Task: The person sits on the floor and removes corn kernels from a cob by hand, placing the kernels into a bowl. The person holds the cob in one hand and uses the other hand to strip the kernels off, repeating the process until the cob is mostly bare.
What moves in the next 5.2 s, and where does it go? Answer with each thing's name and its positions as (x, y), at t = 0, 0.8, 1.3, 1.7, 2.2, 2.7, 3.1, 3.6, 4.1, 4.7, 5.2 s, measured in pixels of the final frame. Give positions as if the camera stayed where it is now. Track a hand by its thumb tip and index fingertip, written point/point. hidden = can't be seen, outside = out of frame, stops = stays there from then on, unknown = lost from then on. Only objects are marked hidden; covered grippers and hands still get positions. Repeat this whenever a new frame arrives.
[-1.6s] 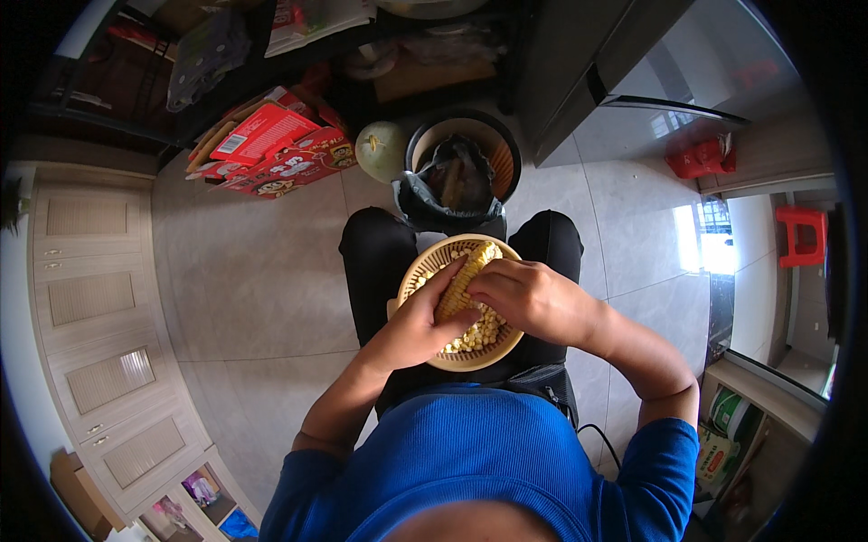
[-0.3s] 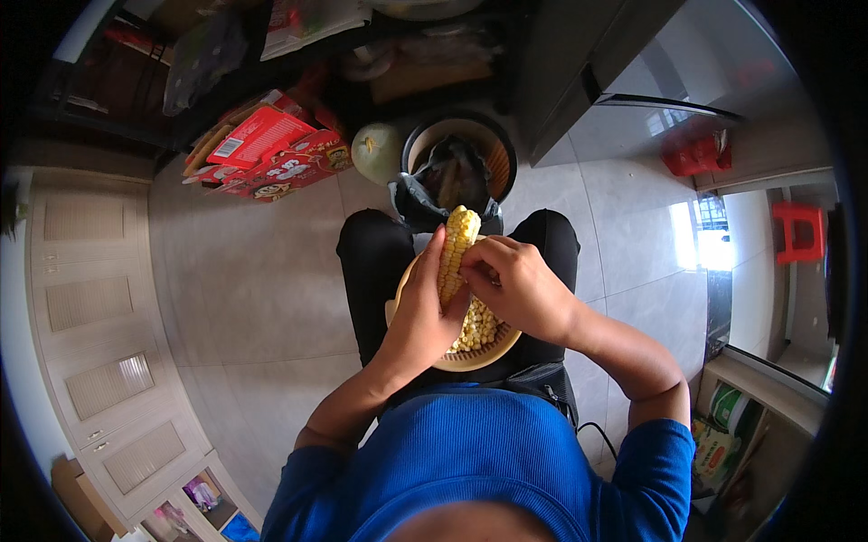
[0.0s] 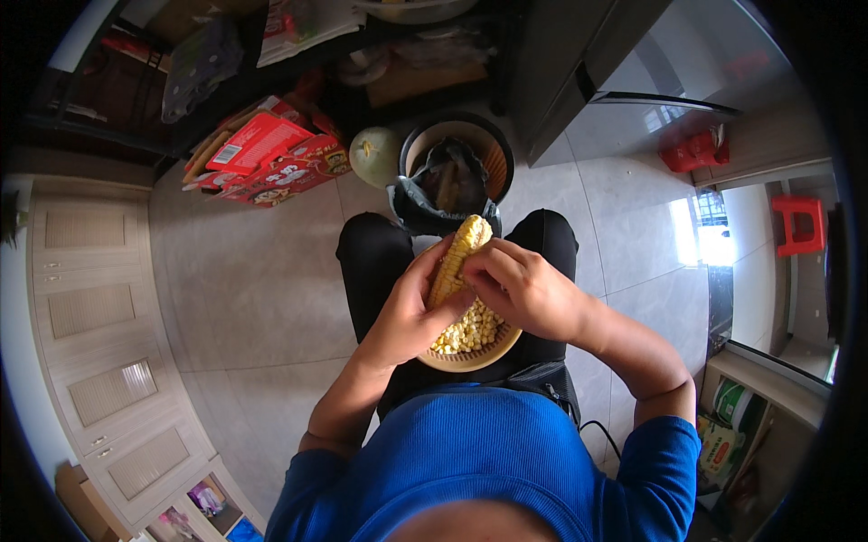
yellow corn cob: (457, 264) (458, 280) (456, 263) (430, 249) (452, 269) stops
left hand: (469, 294)/(460, 238) (476, 311)/(479, 255) (472, 296)/(466, 238) (450, 282)/(425, 222) (465, 304)/(452, 238) (470, 308)/(456, 245) (472, 304)/(451, 237) stops
right hand: (476, 286)/(473, 270) (494, 303)/(481, 283) (483, 283)/(473, 266) (490, 313)/(483, 301) (473, 294)/(466, 280) (477, 292)/(468, 275) (479, 289)/(469, 277) (479, 295)/(472, 283) (477, 291)/(469, 275) stops

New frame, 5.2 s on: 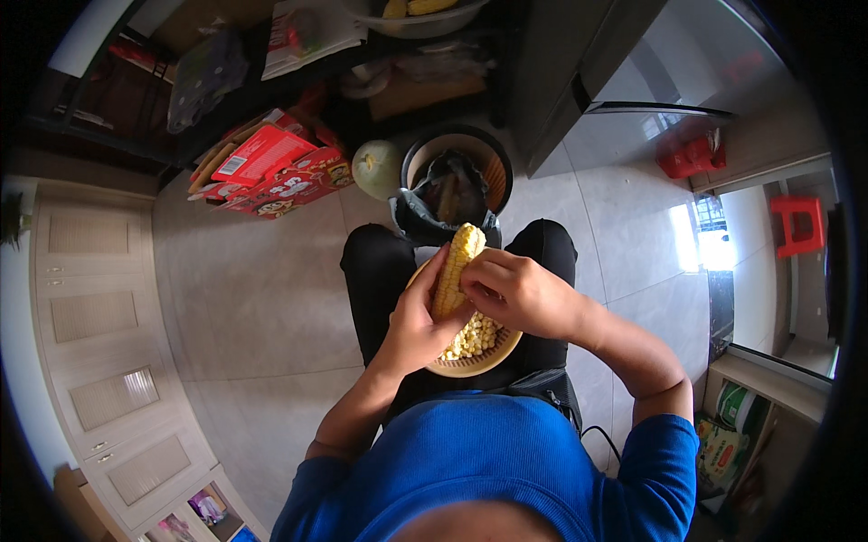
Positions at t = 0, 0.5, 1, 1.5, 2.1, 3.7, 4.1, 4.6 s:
yellow corn cob: (456, 274) (454, 271) (448, 267) (451, 288) (454, 297) (453, 319) (459, 313) (456, 323)
left hand: (473, 307)/(450, 247) (469, 301)/(440, 245) (466, 302)/(439, 235) (453, 292)/(459, 263) (446, 288)/(453, 273) (444, 307)/(451, 288) (461, 317)/(454, 286) (450, 314)/(453, 292)
right hand: (474, 296)/(470, 282) (468, 290)/(470, 280) (479, 285)/(480, 272) (484, 362)/(476, 355) (503, 365)/(493, 359) (480, 293)/(472, 287) (492, 301)/(479, 292) (495, 315)/(488, 297)

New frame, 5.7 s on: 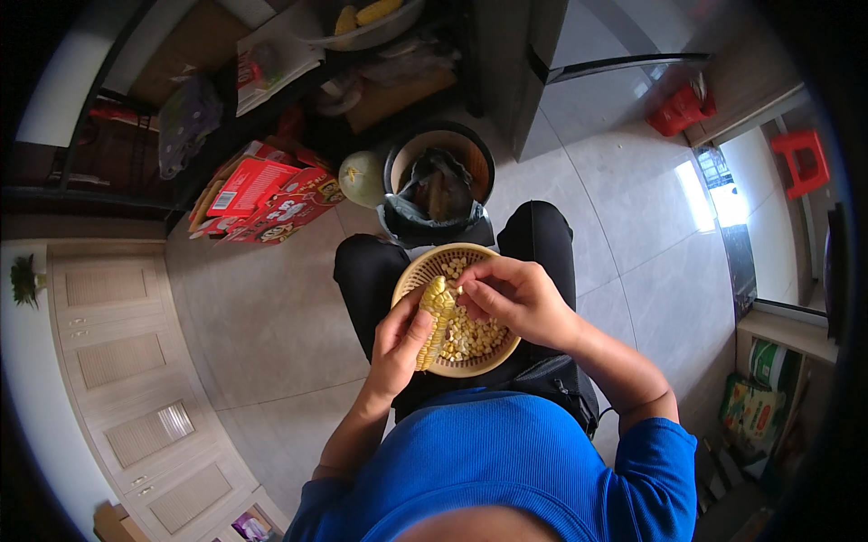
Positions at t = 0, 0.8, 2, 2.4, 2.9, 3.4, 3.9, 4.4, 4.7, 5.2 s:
yellow corn cob: (433, 321) (433, 311) (436, 296) (434, 299) (434, 295) (437, 295) (441, 298) (442, 300) (441, 310) (435, 302)
left hand: (424, 312)/(434, 286) (441, 313)/(430, 279) (430, 293)/(436, 264) (429, 294)/(435, 267) (441, 296)/(433, 265) (444, 298)/(436, 267) (445, 299)/(440, 272) (448, 304)/(437, 273) (435, 298)/(441, 280) (435, 298)/(432, 272)
right hand: (469, 288)/(460, 285) (466, 300)/(464, 279) (481, 286)/(465, 269) (471, 274)/(468, 266) (464, 287)/(473, 267) (470, 285)/(474, 266) (476, 287)/(475, 267) (470, 290)/(474, 271) (476, 286)/(471, 270) (459, 296)/(467, 274)

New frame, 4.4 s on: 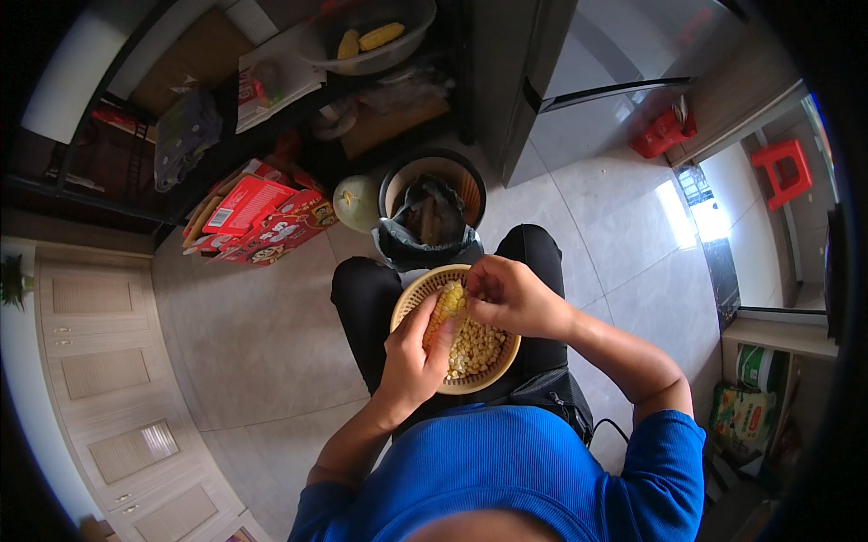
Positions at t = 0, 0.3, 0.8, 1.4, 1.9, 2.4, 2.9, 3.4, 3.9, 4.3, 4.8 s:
yellow corn cob: (445, 317) (444, 327) (439, 318) (440, 316) (435, 313) (443, 314) (434, 315) (419, 335) (424, 354) stops
left hand: (451, 320)/(439, 292) (439, 315)/(442, 299) (439, 315)/(434, 292) (452, 321)/(437, 288) (448, 313)/(435, 287) (454, 318)/(441, 289) (446, 316)/(434, 292) (399, 305)/(435, 311) (419, 317)/(447, 321) (431, 325)/(450, 324) (426, 318)/(452, 324)
right hand: (471, 307)/(473, 290) (476, 303)/(470, 289) (462, 312)/(468, 292) (464, 304)/(467, 295) (463, 309)/(471, 283) (467, 308)/(462, 279) (470, 303)/(457, 285) (468, 335)/(459, 327) (465, 324)/(451, 311) (474, 327)/(461, 320) (471, 327)/(452, 319)

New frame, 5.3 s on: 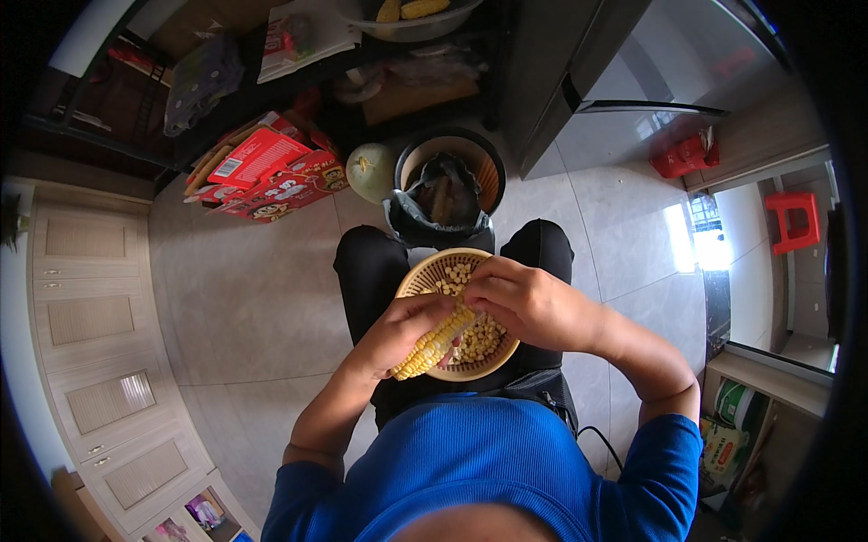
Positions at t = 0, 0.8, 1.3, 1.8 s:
yellow corn cob: (433, 340) (438, 339) (437, 322) (430, 311)
left hand: (442, 304)/(461, 305) (442, 304)/(464, 309) (445, 303)/(449, 289) (412, 281)/(443, 283)
right hand: (480, 310)/(471, 294) (493, 316)/(475, 287) (488, 308)/(469, 282) (483, 336)/(470, 323)

